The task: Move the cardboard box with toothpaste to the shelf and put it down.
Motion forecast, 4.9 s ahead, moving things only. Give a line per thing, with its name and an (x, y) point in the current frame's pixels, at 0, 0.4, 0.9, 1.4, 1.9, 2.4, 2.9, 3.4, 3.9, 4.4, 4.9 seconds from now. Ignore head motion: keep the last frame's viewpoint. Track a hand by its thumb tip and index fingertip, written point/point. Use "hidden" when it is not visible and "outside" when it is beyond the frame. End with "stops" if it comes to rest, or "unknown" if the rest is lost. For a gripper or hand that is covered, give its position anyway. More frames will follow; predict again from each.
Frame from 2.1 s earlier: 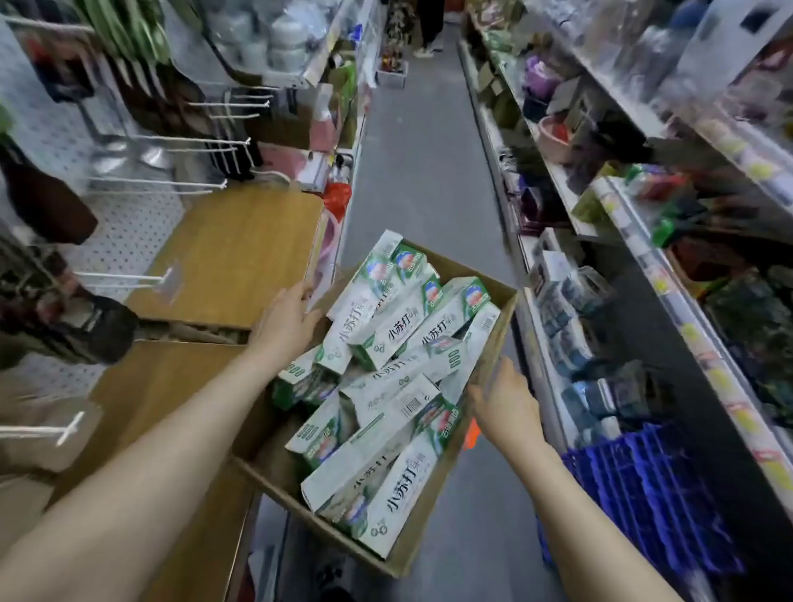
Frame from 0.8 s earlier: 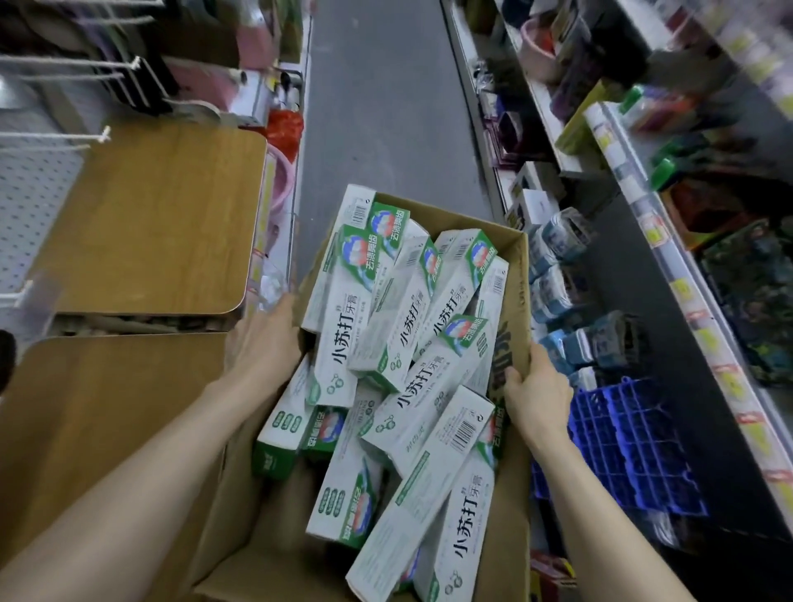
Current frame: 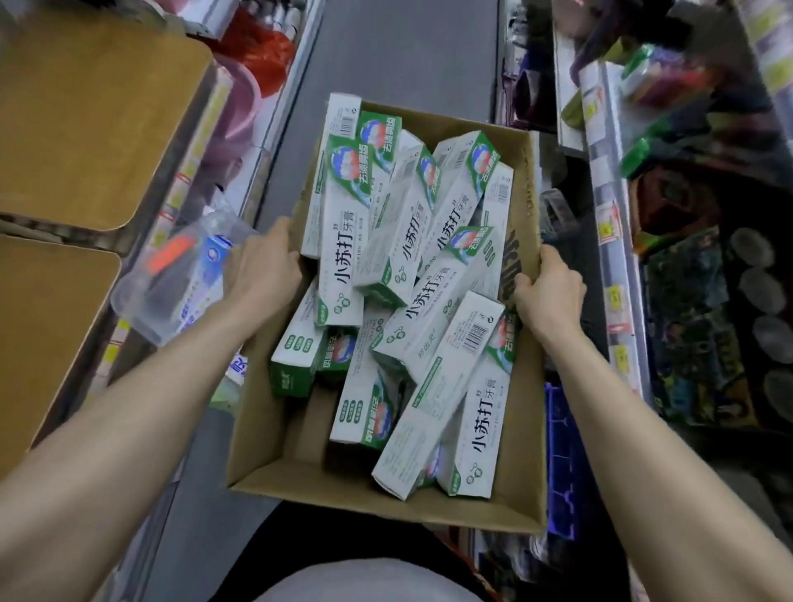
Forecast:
open brown cardboard box: (403, 317) (412, 251) (409, 164) (420, 98) outside outside outside outside outside outside outside
white and green toothpaste box: (439, 393) (452, 274) (464, 139) (477, 51) outside outside outside outside outside outside outside
white and green toothpaste box: (400, 226) (409, 146) (408, 54) outside outside outside outside outside outside outside outside
left hand: (287, 255)/(283, 227) (317, 166)/(310, 142) (337, 69)/(327, 50) (363, 1)/outside outside outside outside outside outside outside outside
right hand: (529, 275)/(538, 253) (523, 180)/(531, 165) (503, 76)/(506, 70) (498, 5)/(501, 1) outside outside outside outside outside outside outside

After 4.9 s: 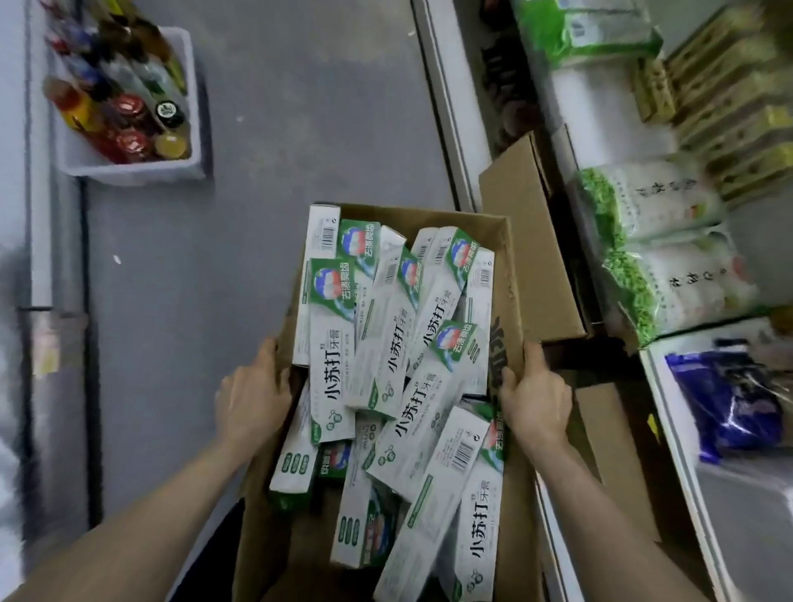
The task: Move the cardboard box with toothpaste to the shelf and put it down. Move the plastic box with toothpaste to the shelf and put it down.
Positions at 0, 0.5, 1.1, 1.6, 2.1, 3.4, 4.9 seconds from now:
open brown cardboard box: (394, 416) (416, 385) (417, 369) (435, 392) (435, 392) (435, 392) hidden
white and green toothpaste box: (432, 506) (439, 438) (453, 427) (458, 441) (458, 441) hidden hidden
white and green toothpaste box: (385, 330) (389, 328) (408, 342) (411, 353) (411, 353) hidden hidden
left hand: (283, 368)/(276, 341) (326, 368)/(320, 356) (351, 377)/(350, 371) (397, 342)/(409, 344) unknown
right hand: (513, 370)/(528, 344) (475, 345)/(483, 329) (482, 384)/(482, 359) (519, 382)/(506, 358) unknown

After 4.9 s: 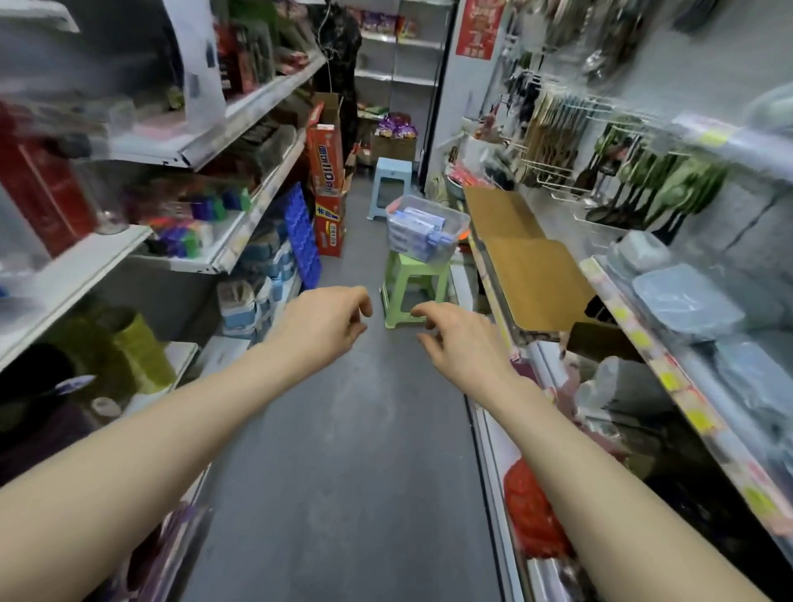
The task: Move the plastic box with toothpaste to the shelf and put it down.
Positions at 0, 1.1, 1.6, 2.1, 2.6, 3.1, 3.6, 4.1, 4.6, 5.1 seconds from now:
clear plastic box with orange latches: (425, 230) (425, 230) (425, 230) (425, 230) (426, 230) (417, 219) (386, 218) (371, 266) (367, 338) (346, 491)
left hand: (364, 323)/(366, 311) (426, 164)/(426, 160) (412, 171)/(412, 168) (398, 196)/(396, 196) (402, 221)/(393, 219) (388, 213)/(378, 216) (365, 223)/(350, 225) (363, 286)/(348, 286) (391, 380)/(382, 389) (441, 599)/outside
right hand: (420, 336)/(414, 315) (457, 170)/(453, 167) (445, 172)/(442, 171) (435, 190)/(432, 186) (440, 208)/(433, 205) (425, 196)/(421, 195) (381, 192)/(377, 191) (347, 235)/(338, 234) (316, 307)/(304, 311) (247, 490)/(223, 514)

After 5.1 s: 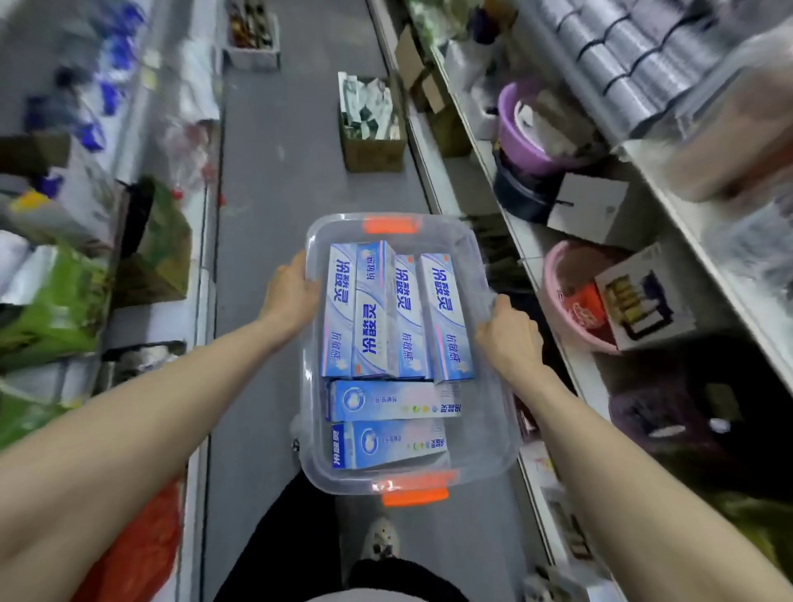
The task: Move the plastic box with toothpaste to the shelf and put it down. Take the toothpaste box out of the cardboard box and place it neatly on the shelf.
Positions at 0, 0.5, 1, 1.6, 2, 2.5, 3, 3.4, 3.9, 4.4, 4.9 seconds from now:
clear plastic box with orange latches: (404, 357) (347, 171) (339, 74) (355, 51) (382, 95) (386, 154) (398, 168) (403, 161) stops
left hand: (310, 273)/(316, 261) (273, 106)/(279, 103) (281, 24)/(287, 18) (335, 16)/(336, 15) (366, 76)/(366, 73) (361, 146)/(366, 140) (372, 165)/(375, 156) (370, 148)/(374, 145) (363, 99)/(368, 101) (358, 82)/(361, 82) (368, 102)/(360, 93)
right hand: (493, 327)/(499, 309) (415, 143)/(421, 140) (390, 52)/(396, 51) (397, 61)/(405, 60) (415, 110)/(424, 109) (416, 168)/(421, 166) (426, 181)/(430, 178) (410, 163)/(420, 158) (383, 116)/(392, 115) (376, 103)/(385, 108) (378, 122)/(387, 130)

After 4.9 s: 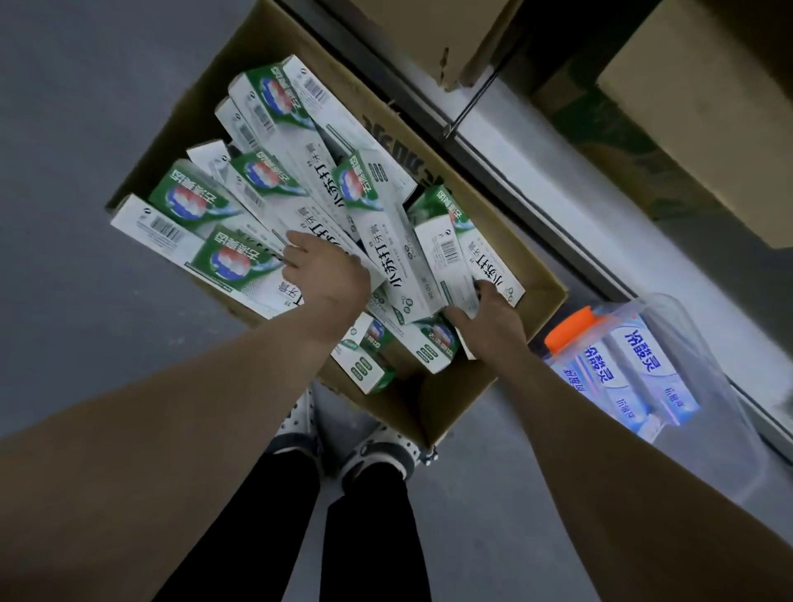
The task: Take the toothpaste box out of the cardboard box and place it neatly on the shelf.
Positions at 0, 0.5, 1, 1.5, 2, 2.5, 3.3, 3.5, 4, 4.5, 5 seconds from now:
white and green toothpaste box: (452, 276) (454, 282) (530, 305) hidden hidden hidden hidden hidden hidden hidden hidden
white and green toothpaste box: (297, 217) (289, 213) (332, 252) hidden hidden hidden hidden hidden hidden hidden hidden
left hand: (350, 256)/(284, 237) (341, 230)/(292, 244) (349, 257)/(311, 259) unknown
right hand: (447, 306)/(474, 288) (437, 309)/(472, 282) (523, 290)/(553, 276) unknown

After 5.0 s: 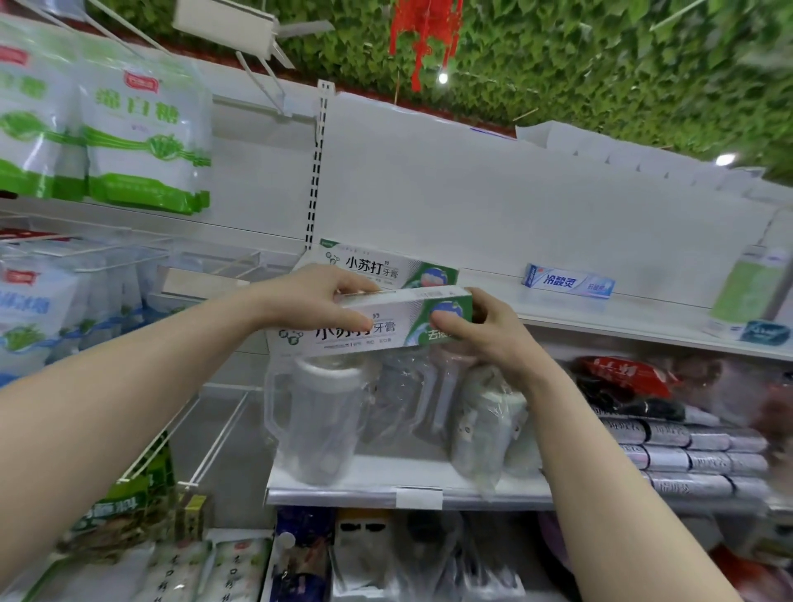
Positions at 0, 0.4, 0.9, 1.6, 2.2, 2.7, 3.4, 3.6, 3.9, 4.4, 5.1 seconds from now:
white and green toothpaste box: (385, 268) (385, 268) (385, 268) (385, 268) (390, 249) (382, 237) (377, 232) hidden hidden hidden hidden
white and green toothpaste box: (369, 320) (396, 278) (391, 277) (390, 274) (387, 269) (380, 255) (373, 254) (373, 254) (373, 254) hidden hidden
left hand: (373, 327)/(382, 291) (342, 263)/(333, 224) (335, 268)/(321, 247) (335, 260)/(330, 234) (358, 267)/(358, 267) (353, 257)/(343, 263) (354, 264)/(357, 251) (351, 275)/(359, 268) (325, 374)/(332, 364) outside/(266, 590) outside
right hand: (435, 320)/(439, 300) (443, 281)/(457, 288) (440, 277)/(470, 253) (441, 276)/(455, 255) (416, 272)/(417, 277) (403, 262)/(400, 275) (395, 257)/(394, 255) (389, 274)/(393, 262) (362, 374)/(368, 350) outside/(305, 596) outside

